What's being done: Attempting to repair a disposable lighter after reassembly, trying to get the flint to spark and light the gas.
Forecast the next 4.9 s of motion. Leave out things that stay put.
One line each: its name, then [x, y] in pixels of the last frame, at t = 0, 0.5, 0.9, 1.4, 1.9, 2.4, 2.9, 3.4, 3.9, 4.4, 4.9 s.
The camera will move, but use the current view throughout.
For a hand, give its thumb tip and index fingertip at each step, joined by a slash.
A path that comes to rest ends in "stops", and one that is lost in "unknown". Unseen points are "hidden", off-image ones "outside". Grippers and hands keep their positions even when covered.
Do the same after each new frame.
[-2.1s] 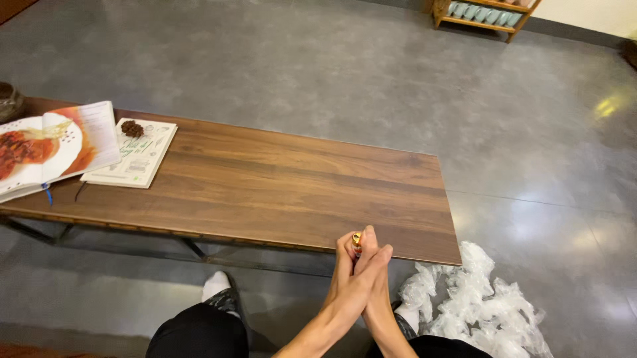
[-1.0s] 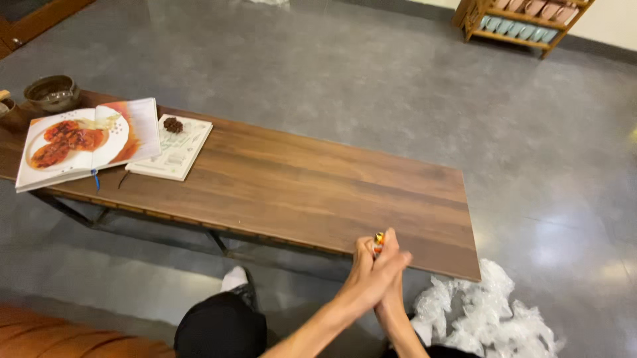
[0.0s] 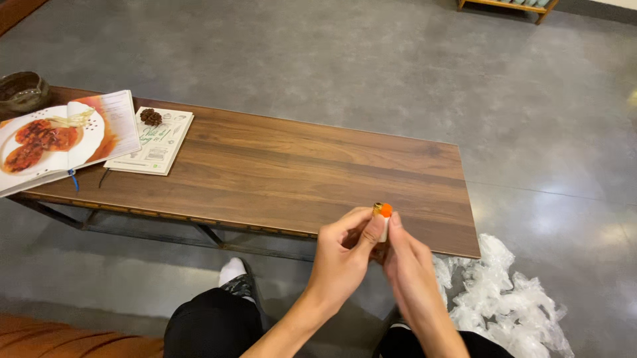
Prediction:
white disposable lighter with apple logo: [382, 229] [377, 232] [386, 241] [383, 236] [366, 220] [348, 196] [313, 198] [381, 236] [364, 225] [366, 230] [362, 224]
gold metal lighter cap: [378, 208] [374, 208] [387, 218] [395, 231] [360, 304] [360, 304] [346, 322] [352, 302] [382, 212] [375, 151] hidden
black piezo igniter with blue wire: hidden hidden hidden hidden hidden hidden [314, 189] [389, 233] [370, 225] [373, 230] [368, 227]
left hand: [381, 220]/[394, 219] [373, 215]/[398, 225] [387, 231]/[401, 225] [395, 241]/[398, 237] [370, 223]/[369, 212] [359, 201]/[351, 185] [337, 202]/[328, 186] [395, 241]/[392, 226] [368, 235]/[376, 213] [363, 234]/[376, 218] [360, 225]/[379, 213]
right hand: [393, 218]/[364, 217] [379, 244]/[389, 206] [405, 231]/[403, 218] [402, 233]/[402, 228] [410, 242]/[394, 242] [366, 300]/[360, 304] [337, 339]/[342, 311] unknown

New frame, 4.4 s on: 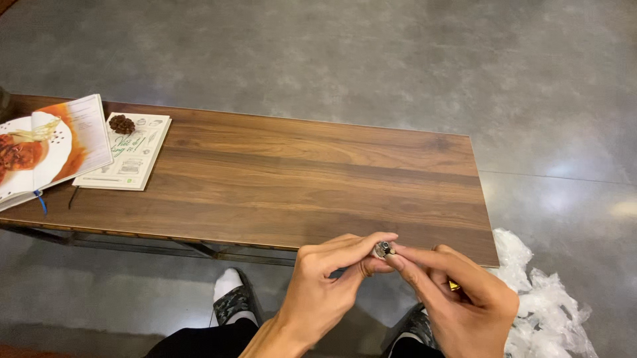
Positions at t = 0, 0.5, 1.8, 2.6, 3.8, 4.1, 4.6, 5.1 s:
gold metal lighter cap: hidden hidden hidden hidden [349, 295] [346, 294] [341, 294] [388, 264]
black piezo igniter with blue wire: [390, 251] [385, 248] [380, 251] [384, 256] [385, 242] [385, 240] [384, 237] [394, 241]
left hand: [379, 255]/[394, 237] [375, 247]/[397, 232] [367, 252]/[387, 242] [364, 258]/[388, 248] [382, 262]/[392, 250] [382, 269]/[391, 261] [381, 269]/[390, 260] [383, 262]/[387, 254]
right hand: [395, 259]/[400, 250] [397, 258]/[406, 249] [400, 263]/[396, 257] [414, 261]/[394, 262] [363, 293]/[390, 237] [363, 293]/[390, 237] [363, 288]/[388, 236] [419, 243]/[393, 239]

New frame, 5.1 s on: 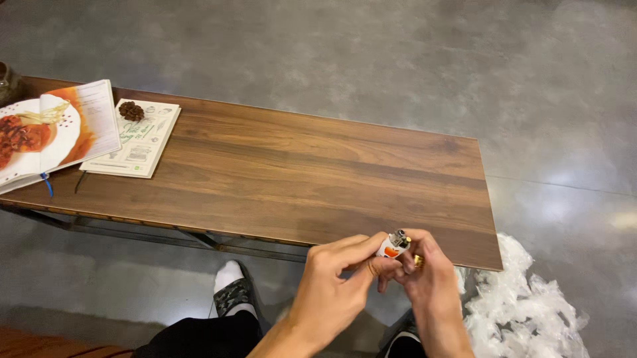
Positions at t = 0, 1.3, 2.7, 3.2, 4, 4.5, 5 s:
white disposable lighter with apple logo: [391, 250] [391, 251] [388, 252] [383, 230] [394, 242] [397, 247] [404, 249]
gold metal lighter cap: [418, 261] hidden hidden hidden [462, 254] hidden hidden
black piezo igniter with blue wire: [406, 241] hidden hidden hidden [408, 233] [411, 239] [456, 235]
left hand: [397, 261]/[401, 253] [370, 261]/[386, 239] [363, 263]/[385, 255] [374, 246]/[385, 229] [397, 248]/[396, 254] [373, 257]/[395, 258] [403, 249]/[413, 249]
right hand: [429, 244]/[402, 238] [407, 237]/[397, 275] [400, 235]/[397, 249] [421, 219]/[389, 264] [414, 233]/[413, 228] [419, 237]/[418, 233] [468, 231]/[462, 229]

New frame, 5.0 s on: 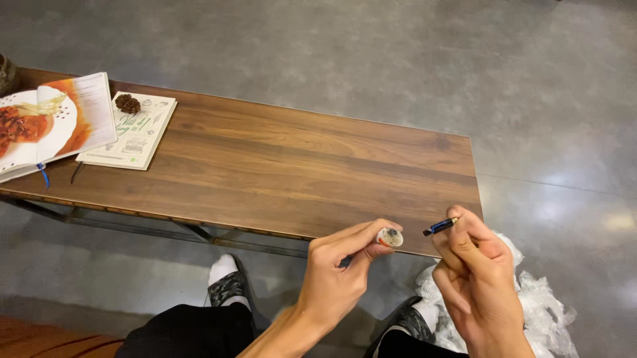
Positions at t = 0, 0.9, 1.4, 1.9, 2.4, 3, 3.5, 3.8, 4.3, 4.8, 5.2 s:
white disposable lighter with apple logo: [388, 238] [346, 227] [355, 256] [357, 261] [356, 276] [358, 294] [351, 288] [351, 285] [349, 279] [349, 284] [346, 287]
gold metal lighter cap: hidden [465, 263] [459, 267] [459, 268] [445, 266] hidden hidden hidden hidden hidden hidden
black piezo igniter with blue wire: [440, 227] [423, 252] [412, 249] [407, 250] [403, 252] [408, 255] [410, 254] [407, 251] [406, 255] [421, 257] [410, 257]
left hand: [387, 238]/[397, 238] [360, 242]/[367, 233] [391, 256]/[387, 249] [390, 261]/[381, 250] [388, 259]/[384, 239] [389, 265]/[386, 243] [390, 259]/[385, 240] [389, 256]/[384, 245] [380, 253]/[380, 257] [396, 270]/[390, 242] [388, 262]/[382, 246]
right hand: [452, 223]/[446, 221] [441, 248]/[428, 240] [430, 246]/[420, 240] [425, 246]/[418, 242] [422, 251]/[410, 240] [424, 250]/[414, 243] [422, 252]/[414, 250] [421, 250]/[415, 247] [422, 245]/[420, 244] [436, 248]/[429, 248] [423, 250]/[419, 246]

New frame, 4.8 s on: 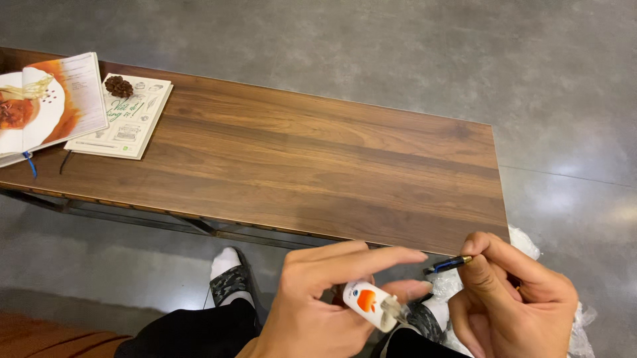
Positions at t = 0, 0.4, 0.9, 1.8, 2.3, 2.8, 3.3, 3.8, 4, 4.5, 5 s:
white disposable lighter with apple logo: [370, 303] [367, 307] [369, 311] [364, 303] [369, 310] [375, 314] [376, 317] [381, 321] [382, 321] [379, 317] [381, 315]
black piezo igniter with blue wire: [449, 265] [435, 264] [436, 269] [428, 270] [422, 267] [421, 263] [422, 264] [424, 266] [424, 264] stops
left hand: [426, 286]/[422, 255] [417, 277]/[412, 260] [423, 282]/[414, 266] [412, 281]/[405, 269] [399, 285]/[406, 263] [364, 284]/[394, 262] [353, 285]/[398, 262] [377, 283]/[398, 275] [368, 283]/[396, 274] [387, 281]/[394, 271] [393, 275]/[396, 266]
right hand: [467, 256]/[458, 254] [451, 257]/[446, 252] [454, 259]/[444, 256] [446, 261]/[442, 255] [442, 255]/[440, 254] [440, 255]/[438, 253] [441, 257]/[436, 252] [442, 254]/[439, 250] stops

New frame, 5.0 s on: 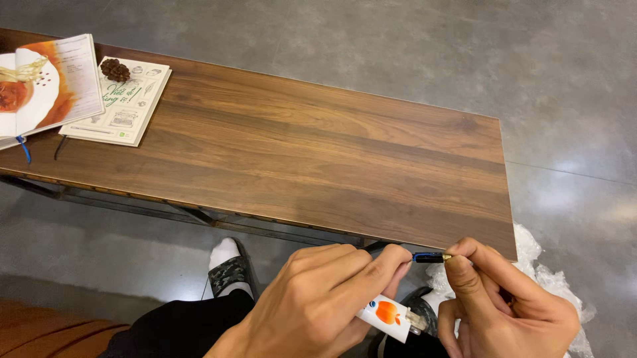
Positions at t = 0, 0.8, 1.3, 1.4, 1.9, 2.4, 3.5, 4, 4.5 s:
white disposable lighter with apple logo: [386, 315] [394, 325] [395, 327] [393, 327] [395, 335] [393, 337] [382, 310] [384, 319] [384, 322]
black piezo igniter with blue wire: [430, 258] [436, 264] [436, 262] [437, 262] [438, 269] [433, 266] [422, 262] [428, 263] [428, 264]
left hand: [400, 274]/[403, 265] [411, 281]/[419, 255] [364, 291]/[413, 258] [359, 293]/[413, 260] [389, 354]/[416, 269] [386, 356]/[411, 263] [364, 269]/[402, 248] [361, 281]/[405, 257] [354, 281]/[403, 257]
right hand: [451, 250]/[450, 247] [452, 260]/[446, 251] [454, 259]/[449, 251] [456, 258]/[451, 253] [455, 261]/[450, 255] [448, 263]/[447, 254] [439, 255]/[440, 252] [448, 251]/[446, 250] [446, 253]/[445, 251]

